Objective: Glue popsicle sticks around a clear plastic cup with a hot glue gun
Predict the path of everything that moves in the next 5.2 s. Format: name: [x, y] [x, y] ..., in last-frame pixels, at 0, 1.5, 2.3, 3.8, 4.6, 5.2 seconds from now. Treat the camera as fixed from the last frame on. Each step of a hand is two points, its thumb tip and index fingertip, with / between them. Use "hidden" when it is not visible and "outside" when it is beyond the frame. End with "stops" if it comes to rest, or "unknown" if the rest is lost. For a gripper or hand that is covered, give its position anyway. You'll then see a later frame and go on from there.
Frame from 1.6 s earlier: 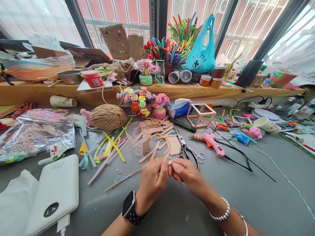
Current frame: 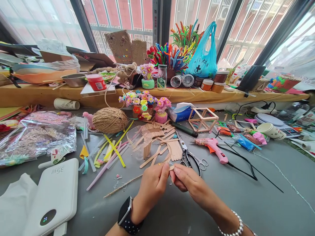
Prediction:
wooden popsicle stick: [171, 168] hidden [173, 166] [174, 159] hidden hidden
left hand: [168, 164]/[167, 183] [170, 163]/[172, 181] [170, 167]/[168, 177] [172, 165]/[176, 169] [172, 170]/[176, 178] [169, 161]/[173, 158]
right hand: [174, 168]/[176, 183] [178, 165]/[177, 178] [175, 168]/[179, 179] [175, 159]/[178, 159] [177, 165]/[178, 172] [174, 176]/[174, 187]

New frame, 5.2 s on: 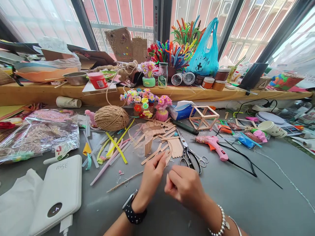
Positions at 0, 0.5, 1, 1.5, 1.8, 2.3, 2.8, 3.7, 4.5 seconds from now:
wooden popsicle stick: hidden [172, 156] [176, 154] [169, 155] [160, 160] [158, 159] [161, 161] [156, 160] [164, 160]
left hand: [170, 157]/[174, 155] [169, 156]/[173, 154] [175, 160]/[178, 164] [170, 157]/[173, 153] [172, 159]/[173, 163] [167, 160]/[167, 172] [168, 161]/[168, 171] [166, 160]/[168, 173] [172, 163]/[169, 178]
right hand: [175, 172]/[175, 183] [179, 158]/[180, 165] [178, 158]/[178, 154] [183, 153]/[183, 159] [174, 162]/[170, 165] [172, 169]/[165, 169] [173, 168]/[168, 169] [174, 170]/[167, 167] [173, 170]/[173, 174]

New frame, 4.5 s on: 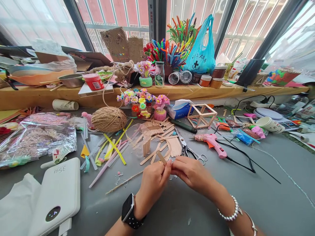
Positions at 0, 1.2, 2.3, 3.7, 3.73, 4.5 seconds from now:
wooden popsicle stick: [163, 159] [163, 158] [165, 160] [158, 155] [159, 156] [162, 157]
left hand: [170, 162]/[168, 177] [168, 161]/[166, 171] [169, 162]/[165, 172] [165, 157]/[165, 172] [166, 158]/[165, 172] [168, 159]/[164, 171]
right hand: [171, 170]/[172, 173] [169, 166]/[168, 177] [169, 167]/[167, 177] [170, 167]/[167, 169] [170, 167]/[167, 169] [171, 168]/[170, 174]

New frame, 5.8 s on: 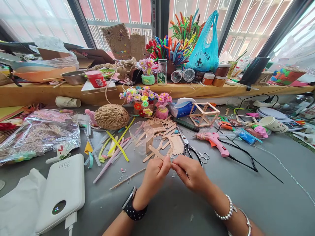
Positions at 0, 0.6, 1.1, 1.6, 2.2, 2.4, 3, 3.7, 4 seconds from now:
wooden popsicle stick: [159, 155] [161, 159] [165, 146] [178, 159] [180, 156] [174, 152] [177, 158] [174, 154] [177, 154]
left hand: [169, 156]/[164, 174] [169, 155]/[165, 180] [167, 150]/[173, 161] [179, 163]/[182, 170] [176, 159]/[181, 167] [173, 155]/[178, 161] [176, 165]/[178, 155] stops
right hand: [173, 166]/[173, 173] [186, 145]/[183, 151] [178, 153]/[177, 156] [183, 149]/[182, 157] [187, 151]/[183, 159] [186, 151]/[180, 146] [182, 155]/[180, 158] [195, 147]/[192, 150] [185, 153]/[179, 150]

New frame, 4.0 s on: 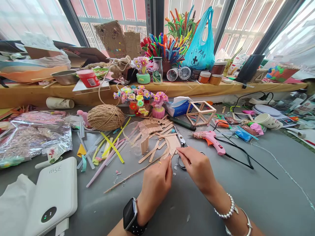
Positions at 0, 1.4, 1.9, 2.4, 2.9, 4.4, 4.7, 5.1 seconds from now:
wooden popsicle stick: [173, 155] [175, 159] [171, 156] [166, 153] [171, 155] [167, 152] [164, 157] [173, 157]
left hand: [170, 164]/[172, 157] [168, 165]/[173, 154] [167, 164]/[172, 155] [166, 154]/[172, 159] [170, 160]/[174, 166] [166, 155]/[172, 151] [164, 153]/[171, 148] [176, 161]/[176, 166]
right hand: [181, 153]/[175, 150] [179, 153]/[178, 158] [185, 149]/[184, 153] [186, 148]/[187, 159] [178, 152]/[173, 149] [189, 150]/[190, 158] [180, 155]/[187, 166] [178, 151]/[178, 155]

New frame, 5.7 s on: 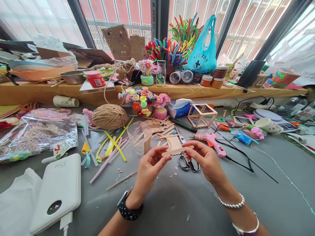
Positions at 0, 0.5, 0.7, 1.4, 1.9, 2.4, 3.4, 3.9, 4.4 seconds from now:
wooden popsicle stick: [175, 151] [170, 151] [166, 153] [167, 162] [167, 161] [170, 150] [174, 159] [172, 156] [167, 154]
pink hot glue gun: [210, 139] [210, 139] [210, 139] [210, 139] [211, 140] [217, 131] [194, 144] stops
left hand: [171, 156]/[168, 148] [169, 155]/[171, 152] [170, 157]/[172, 155] [167, 160]/[172, 163] [171, 158]/[170, 163] [172, 156]/[172, 153] [178, 164]/[179, 157] [173, 157]/[173, 155] [169, 155]/[171, 154]
right hand: [186, 149]/[183, 146] [182, 152]/[182, 160] [172, 162]/[173, 174] [209, 142]/[219, 143] [208, 144]/[215, 142] [209, 136]/[214, 141] [188, 145]/[184, 148] [189, 144]/[188, 149] [192, 150]/[197, 150]

